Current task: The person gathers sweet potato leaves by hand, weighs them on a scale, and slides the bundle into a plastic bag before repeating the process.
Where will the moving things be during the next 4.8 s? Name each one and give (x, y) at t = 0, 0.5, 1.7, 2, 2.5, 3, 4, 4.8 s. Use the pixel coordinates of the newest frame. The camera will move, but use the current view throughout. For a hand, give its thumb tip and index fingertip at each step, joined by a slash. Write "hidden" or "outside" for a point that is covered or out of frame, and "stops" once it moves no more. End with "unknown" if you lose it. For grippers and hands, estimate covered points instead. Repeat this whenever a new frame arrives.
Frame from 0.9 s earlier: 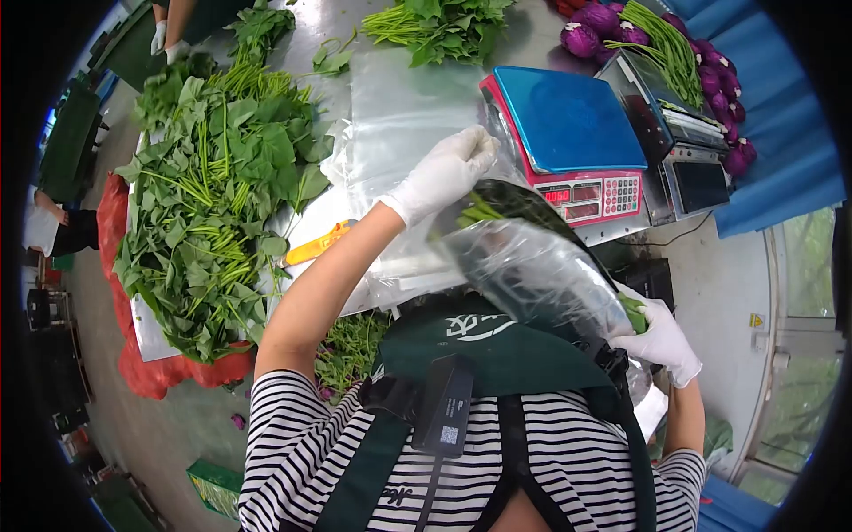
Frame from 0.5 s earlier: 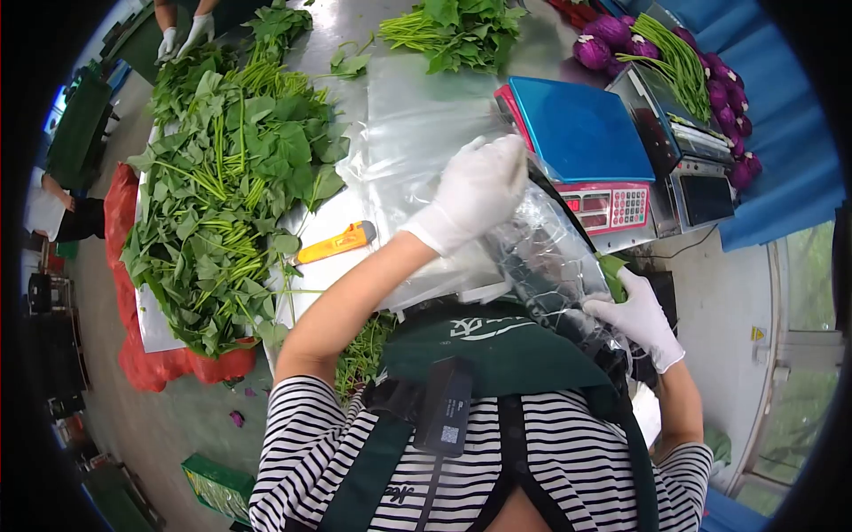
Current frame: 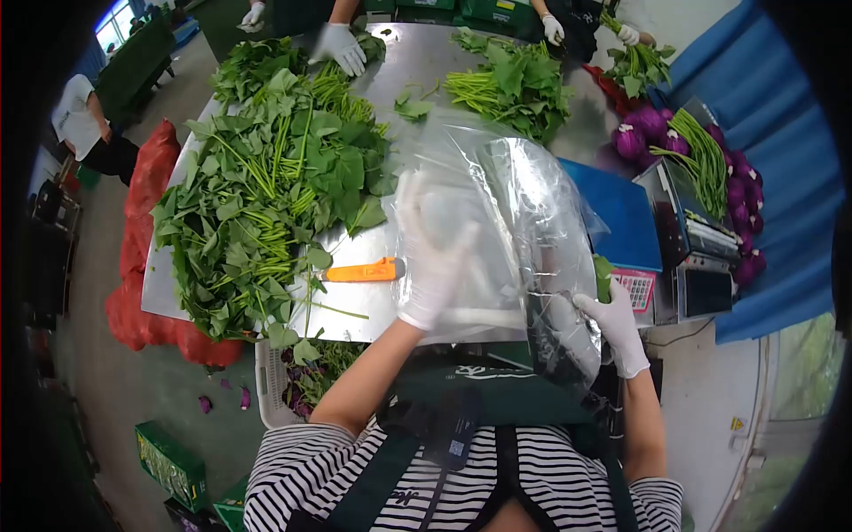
bagged bundle of sweet potato leaves: (552, 259) (507, 216) (431, 192) (441, 214) (411, 254) (432, 220) (659, 142) (680, 193)
empty clear plastic bag: hidden hidden hidden hidden (401, 277) (422, 273) (363, 127) (444, 167)
left hand: (487, 231)/(451, 187) (540, 305)/(533, 290) (603, 267)/(608, 243) (337, 286)/(296, 268) (330, 286)/(361, 227) (389, 268)/(385, 244) (322, 155)/(338, 136) (379, 123)/(385, 134)
right hand: (574, 298)/(579, 277) (540, 254)/(552, 220) (492, 220)/(499, 180) (492, 229)/(481, 183) (482, 275)/(462, 231) (477, 229)/(473, 186) (693, 186)/(691, 166) (708, 237)/(714, 219)

